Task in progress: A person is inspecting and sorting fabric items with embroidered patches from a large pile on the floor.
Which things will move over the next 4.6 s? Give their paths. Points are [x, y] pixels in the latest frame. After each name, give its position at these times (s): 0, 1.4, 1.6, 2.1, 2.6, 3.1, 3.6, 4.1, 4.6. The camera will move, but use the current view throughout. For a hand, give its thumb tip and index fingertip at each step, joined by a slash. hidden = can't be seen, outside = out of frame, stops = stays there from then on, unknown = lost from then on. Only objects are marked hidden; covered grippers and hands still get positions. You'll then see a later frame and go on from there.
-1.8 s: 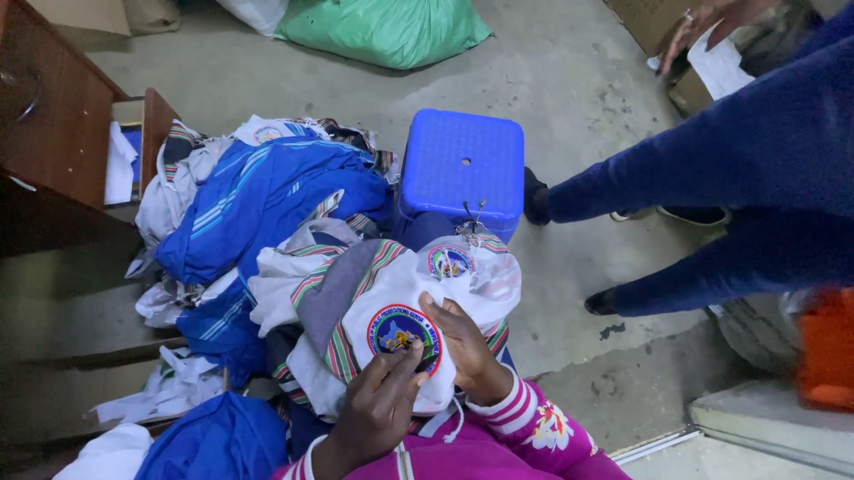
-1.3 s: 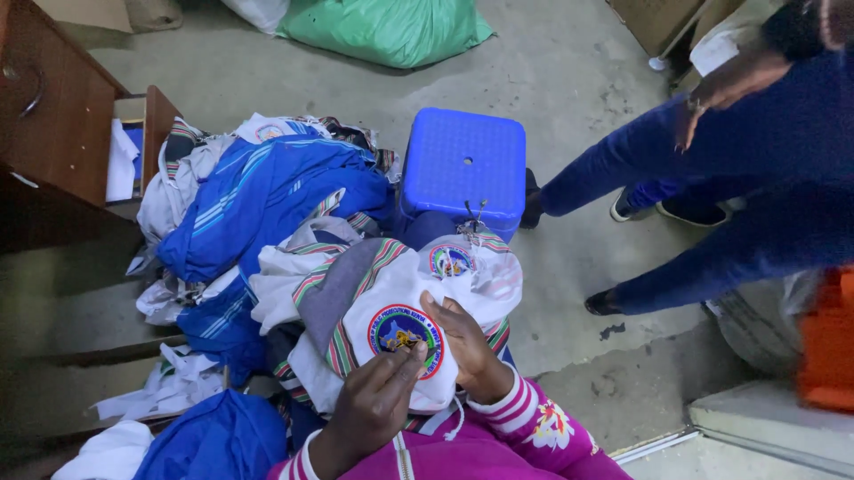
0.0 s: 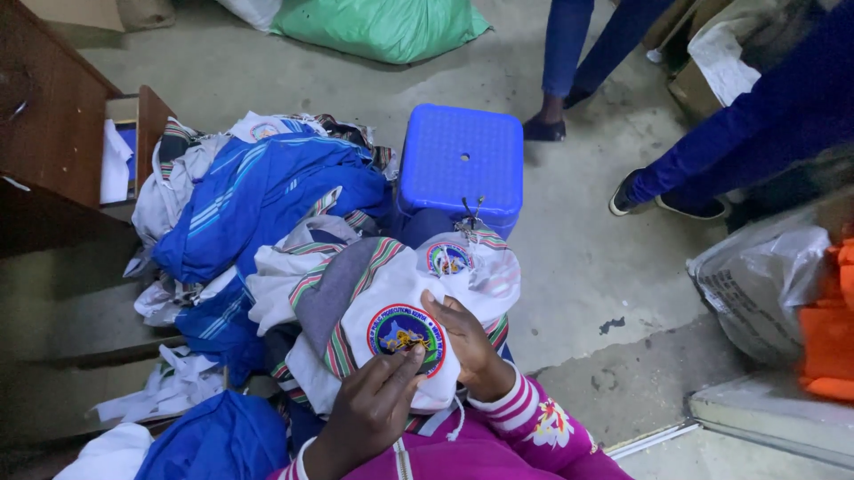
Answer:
left hand: [419, 377]/[421, 349] [416, 371]/[422, 349] [417, 371]/[421, 344] [417, 372]/[423, 346] [417, 370]/[422, 349] [418, 368]/[422, 344] [396, 358]/[405, 334] [399, 352]/[402, 328] [401, 353]/[408, 331]
right hand: [423, 291]/[394, 291] [423, 289]/[397, 299] [423, 291]/[393, 296] [423, 291]/[393, 290] [423, 290]/[395, 292] [423, 289]/[397, 299] [427, 323]/[398, 292] [445, 293]/[423, 300] [434, 283]/[412, 296]

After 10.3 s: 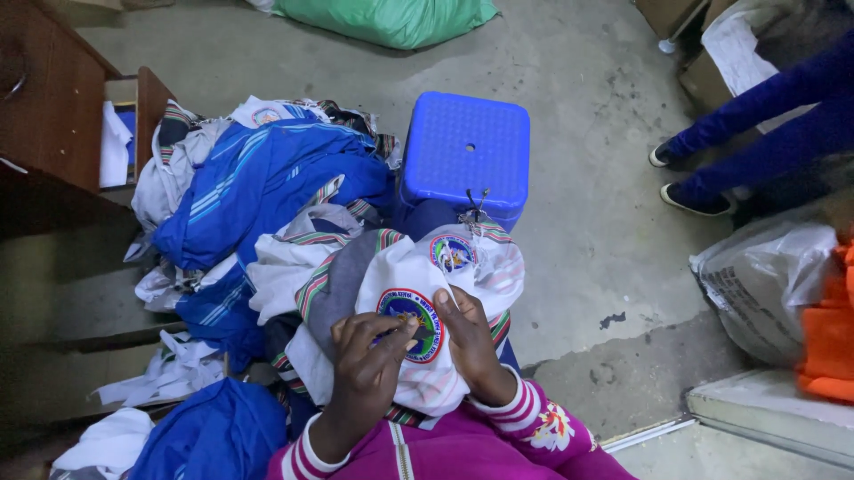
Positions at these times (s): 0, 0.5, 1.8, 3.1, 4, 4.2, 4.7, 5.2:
white striped cloth with round embroidered patch: [394, 309] [395, 308] [404, 292] [394, 304] stops
small purple thread snips: hidden hidden [404, 394] [384, 336] [393, 346] [393, 344] [388, 347] [401, 359]
left hand: [407, 335]/[416, 324] [408, 335]/[418, 321] [396, 415]/[404, 388] [379, 344]/[397, 332] [393, 351]/[396, 327] [389, 349]/[394, 326] [385, 355]/[391, 332] [392, 362]/[402, 338]
right hand: [437, 289]/[406, 290] [438, 288]/[407, 291] [460, 265]/[435, 257] [445, 272]/[414, 260] [444, 278]/[414, 272] [442, 283]/[416, 270] [436, 296]/[407, 292] [435, 297]/[409, 294]

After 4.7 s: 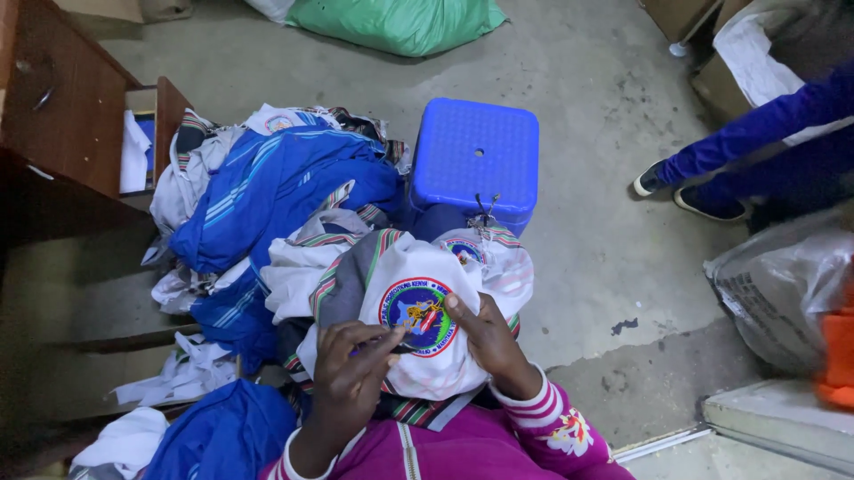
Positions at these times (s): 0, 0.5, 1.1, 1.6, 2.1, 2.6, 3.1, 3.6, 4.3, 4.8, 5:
small purple thread snips: [399, 348] [411, 360] [400, 341] [406, 340] [393, 359] [398, 359] [398, 358] [404, 353] stops
left hand: [396, 356]/[402, 333] [402, 364]/[412, 340] [398, 343]/[404, 330] [401, 345]/[411, 330] [404, 356]/[390, 328] [414, 353]/[400, 327] stops
right hand: [446, 298]/[418, 294] [445, 299]/[419, 297] [439, 304]/[416, 306] [440, 306]/[418, 312] [443, 311]/[419, 299] [443, 311]/[423, 292] [439, 316]/[422, 294] [444, 309]/[427, 289] [447, 309]/[427, 286] [445, 313]/[426, 291] [449, 307]/[431, 285]

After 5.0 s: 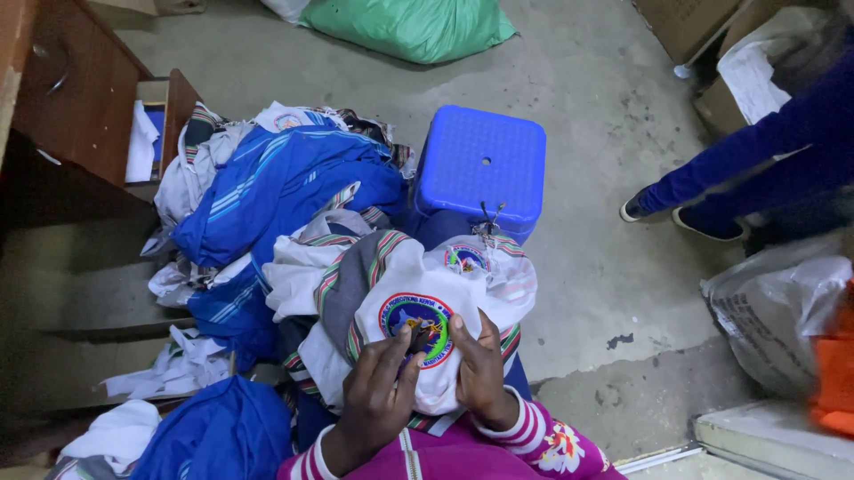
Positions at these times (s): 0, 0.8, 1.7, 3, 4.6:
white striped cloth with round embroidered patch: [404, 313] [403, 315] [403, 314] [411, 313] [407, 286]
small purple thread snips: [411, 352] [417, 354] [412, 345] [384, 347] [407, 394]
left hand: [419, 358]/[405, 331] [423, 360]/[407, 334] [416, 353]/[401, 330] [399, 351]/[387, 324] [426, 400]/[428, 359]
right hand: [457, 314]/[439, 291] [454, 319]/[433, 301] [461, 316]/[441, 292] [471, 303]/[458, 280] [416, 320]/[421, 290]

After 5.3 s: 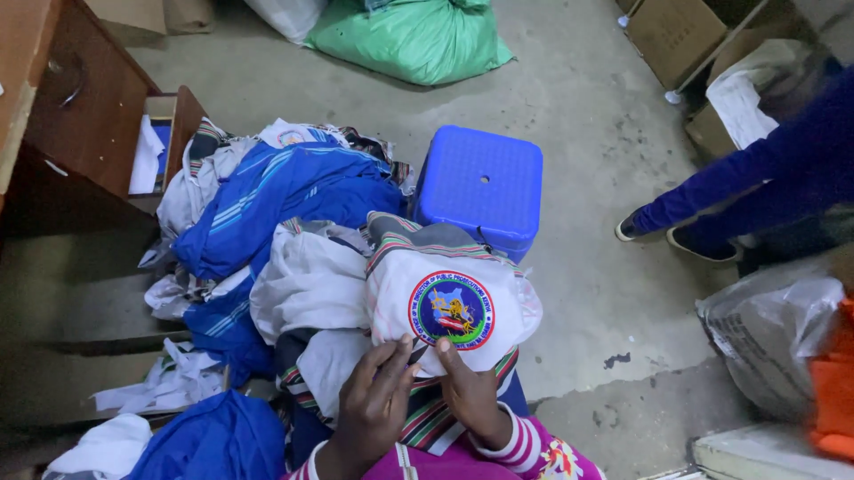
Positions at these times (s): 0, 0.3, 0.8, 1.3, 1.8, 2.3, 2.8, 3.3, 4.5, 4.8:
left hand: [413, 367]/[407, 339] [413, 369]/[408, 338] [412, 368]/[408, 338] [412, 367]/[411, 335] [403, 366]/[410, 340] [404, 364]/[409, 341] [401, 367]/[397, 334] [401, 368]/[398, 334] [390, 363]/[396, 338] [389, 368]/[395, 335]
right hand: [439, 352]/[450, 321] [447, 355]/[446, 339] [443, 352]/[447, 330] [444, 352]/[452, 325] [450, 356]/[448, 339] [450, 354]/[445, 338] [438, 364]/[447, 340] [441, 360]/[449, 336] [437, 367]/[445, 351] [439, 368]/[449, 348]

